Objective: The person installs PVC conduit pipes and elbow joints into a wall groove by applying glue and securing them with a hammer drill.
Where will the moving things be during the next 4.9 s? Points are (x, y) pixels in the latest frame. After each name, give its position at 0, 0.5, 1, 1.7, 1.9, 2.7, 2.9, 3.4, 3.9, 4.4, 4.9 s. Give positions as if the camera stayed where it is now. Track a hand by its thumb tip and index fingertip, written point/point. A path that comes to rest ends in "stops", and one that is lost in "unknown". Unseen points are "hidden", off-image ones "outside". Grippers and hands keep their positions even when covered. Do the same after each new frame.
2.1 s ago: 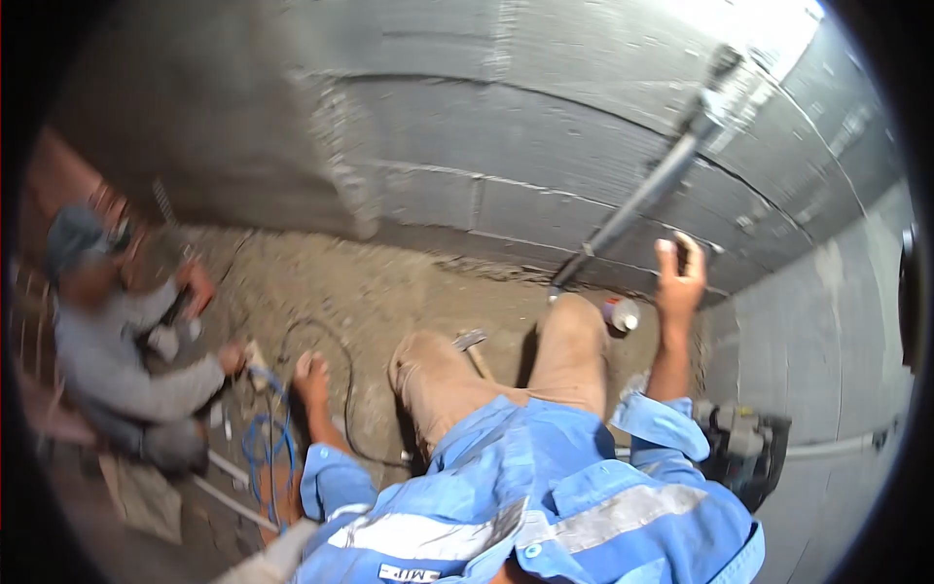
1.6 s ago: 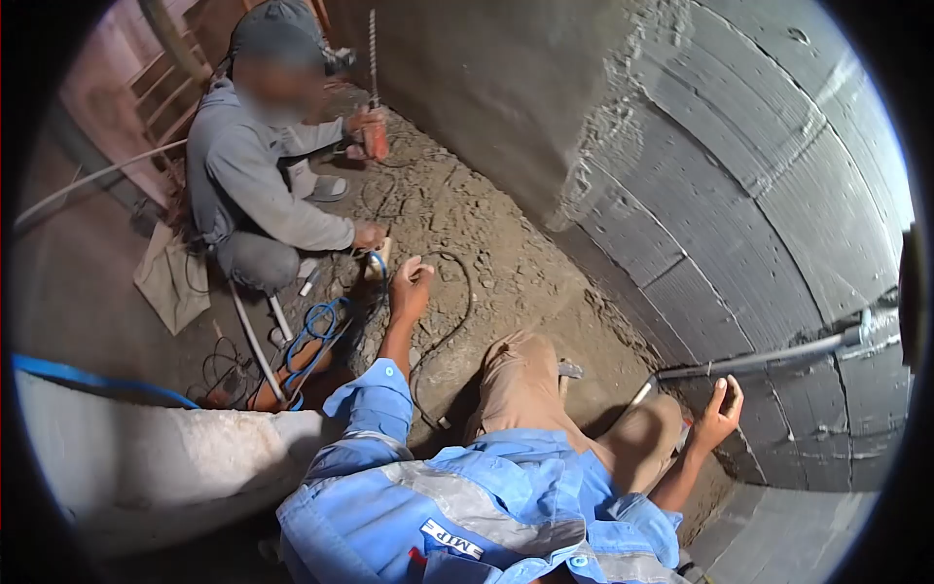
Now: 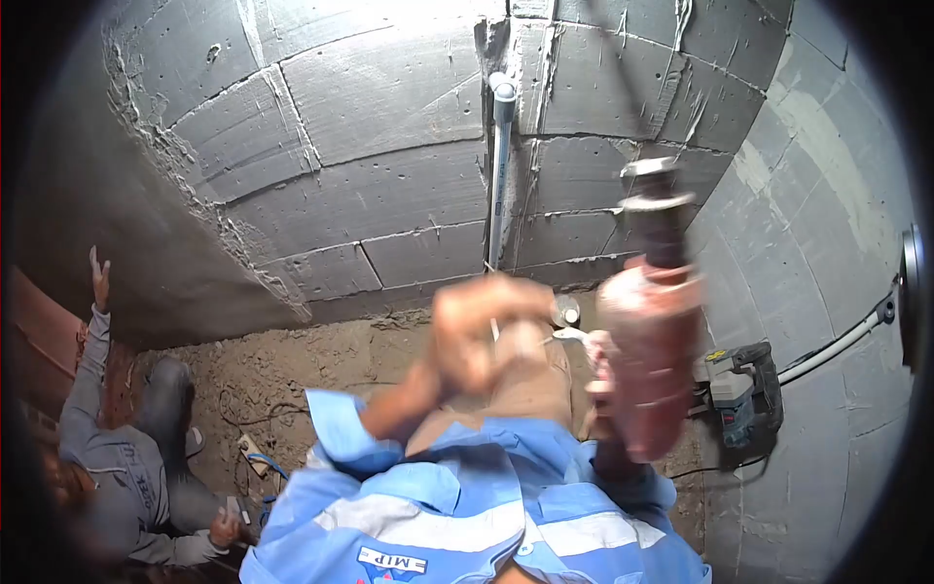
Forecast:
red electric drill with long bit: (649, 343) (861, 360) (716, 358) (635, 359) (637, 362) (655, 389) (639, 358) (596, 358) (643, 351) (607, 329) (604, 332)
grey PVC pipe with elbow joint: (499, 175) (514, 207) (513, 211) (537, 138) (539, 134) (541, 135) (547, 131) (548, 138) (518, 177) (549, 138) (545, 139)
left hand: (536, 321)/(531, 277) (537, 121)/(527, 115) (540, 127)/(532, 125) (497, 134)/(524, 116) (502, 134)/(523, 118) (506, 141)/(527, 128) (499, 146)/(524, 127) (482, 159)/(527, 131) (526, 160)/(527, 121) (562, 188)/(530, 136) (563, 185)/(529, 130)
right hand: (610, 366)/(611, 335) (845, 445)/(861, 367) (709, 440)/(744, 383) (618, 438)/(655, 397) (621, 453)/(643, 424) (627, 567)/(625, 565) (638, 432)/(630, 401) (597, 392)/(595, 359) (623, 487)/(668, 424) (556, 388)/(644, 315) (546, 359)/(638, 312)

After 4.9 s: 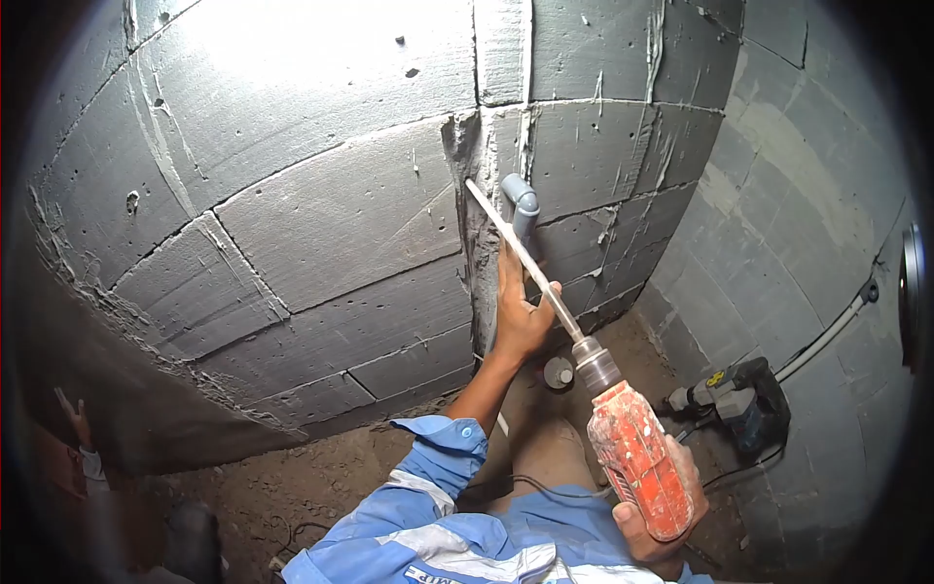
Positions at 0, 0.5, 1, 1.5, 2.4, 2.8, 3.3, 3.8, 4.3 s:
red electric drill with long bit: (632, 445) (624, 436) (618, 436) (625, 429) (613, 423) (600, 428) (624, 413) (620, 422) (577, 372)
grey PVC pipe with elbow joint: (522, 231) (522, 230) (523, 232) (523, 232) (494, 280) (494, 280) (494, 280) (526, 237) (527, 231)
left hand: (555, 285)/(510, 234) (554, 283)/(511, 233) (553, 283)/(511, 233) (548, 284)/(510, 236) (579, 313)/(608, 304) (585, 318)/(596, 299) (552, 315)/(560, 276) (553, 272)/(518, 243) (544, 274)/(515, 242)
right hand: (598, 507)/(668, 438) (590, 494)/(649, 426) (602, 494)/(657, 425) (607, 497)/(663, 422) (598, 490)/(653, 418) (599, 474)/(638, 425) (612, 479)/(665, 412) (602, 480)/(655, 408) (573, 435)/(609, 369)

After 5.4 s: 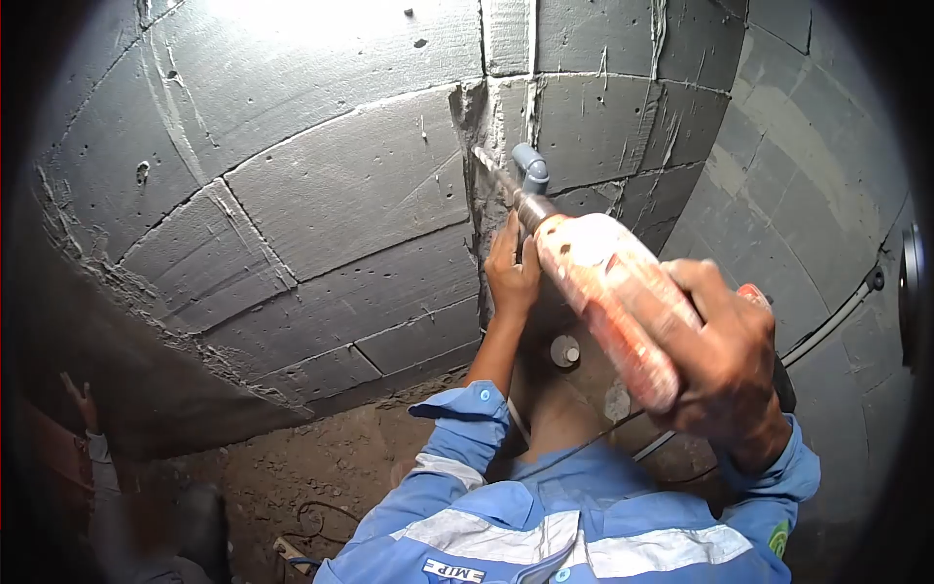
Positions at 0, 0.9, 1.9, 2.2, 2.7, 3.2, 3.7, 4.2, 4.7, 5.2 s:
red electric drill with long bit: (598, 285) (591, 279) (552, 290) (634, 219) (529, 316) (603, 185) (563, 294) (511, 255) (629, 238) (594, 331)
grey PVC pipe with elbow joint: (533, 193) (538, 176) (540, 187) (530, 219) (536, 212) (535, 242) (532, 195) (539, 194) (528, 227) (525, 215)
left hand: (530, 242)/(517, 217) (519, 244)/(511, 221) (555, 258)/(538, 226) (540, 240)/(520, 208) (542, 261)/(531, 236) (546, 243)/(526, 211) (544, 256)/(527, 240) (549, 279)/(534, 239) (544, 254)/(518, 210) (546, 257)/(523, 228)
right hand: (640, 360)/(637, 285) (638, 355)/(617, 280) (576, 384)/(582, 288) (668, 297)/(672, 208) (524, 385)/(553, 318) (640, 256)/(620, 161) (565, 347)/(596, 291) (531, 336)/(513, 260) (660, 290)/(648, 237) (596, 394)/(607, 322)

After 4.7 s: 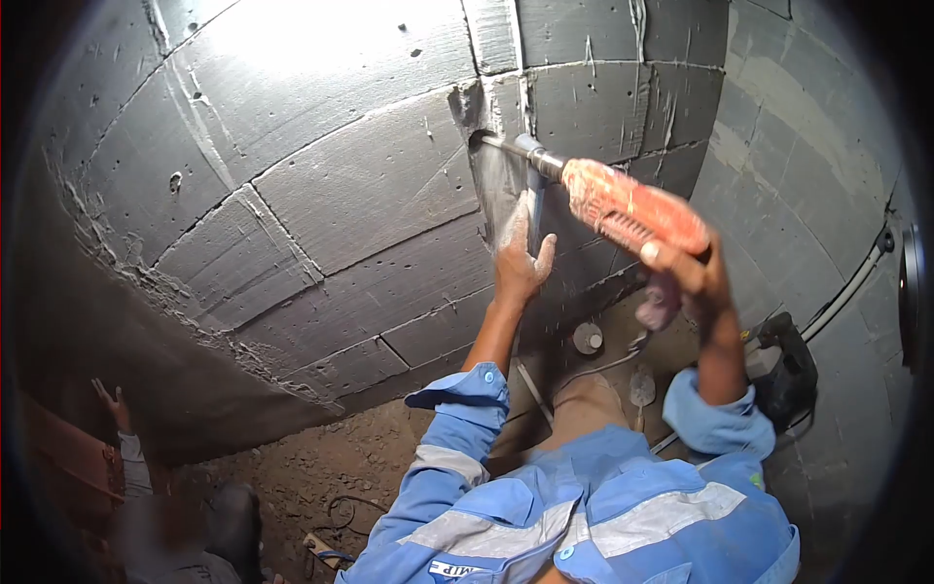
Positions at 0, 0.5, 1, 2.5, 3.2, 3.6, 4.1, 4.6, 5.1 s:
red electric drill with long bit: (620, 207) (598, 300) (675, 354) (672, 328) (670, 324) (639, 323) (645, 342) (627, 349) (642, 356)
grey PVC pipe with elbow joint: (534, 212) (542, 201) (558, 208) (587, 168) (577, 161) (582, 171) (586, 185) (577, 191) (561, 200)
left hand: (552, 236)/(524, 196) (555, 240)/(531, 214) (560, 223)/(534, 196) (598, 208)/(558, 179) (603, 214)/(540, 192) (559, 219)/(545, 186) (552, 228)/(541, 192) (560, 231)/(536, 196) (550, 224)/(544, 197)
right hand: (653, 252)/(640, 206) (603, 359)/(612, 293) (684, 417)/(694, 333) (705, 395)/(687, 335) (695, 385)/(667, 341) (670, 394)/(645, 359) (683, 384)/(637, 356) (664, 391)/(616, 365) (656, 401)/(654, 346)

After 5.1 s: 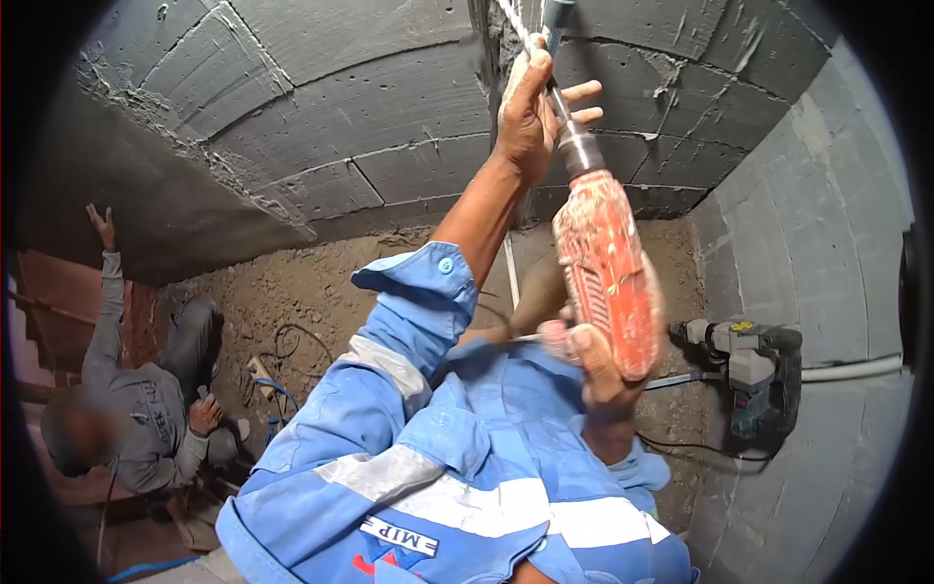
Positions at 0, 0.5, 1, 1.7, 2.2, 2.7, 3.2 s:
red electric drill with long bit: (601, 260) (451, 70) (620, 11) outside (484, 124) (574, 274) (523, 326)
grey PVC pipe with elbow joint: (553, 32) (517, 6) (528, 31) (536, 37) (541, 42) (537, 59) (526, 110)
left hand: (534, 56)/(549, 38) (457, 61)/(524, 40) (514, 67)/(534, 40) (553, 82)/(543, 44) (517, 78)/(529, 52) (519, 89)/(523, 59) (442, 265)/(521, 227)
right hand: (592, 328)/(626, 258) (458, 148)/(497, 70) (638, 66)/(653, 14) (445, 22)/outside (450, 186)/(520, 120) (545, 349)/(623, 282) (527, 397)/(551, 340)

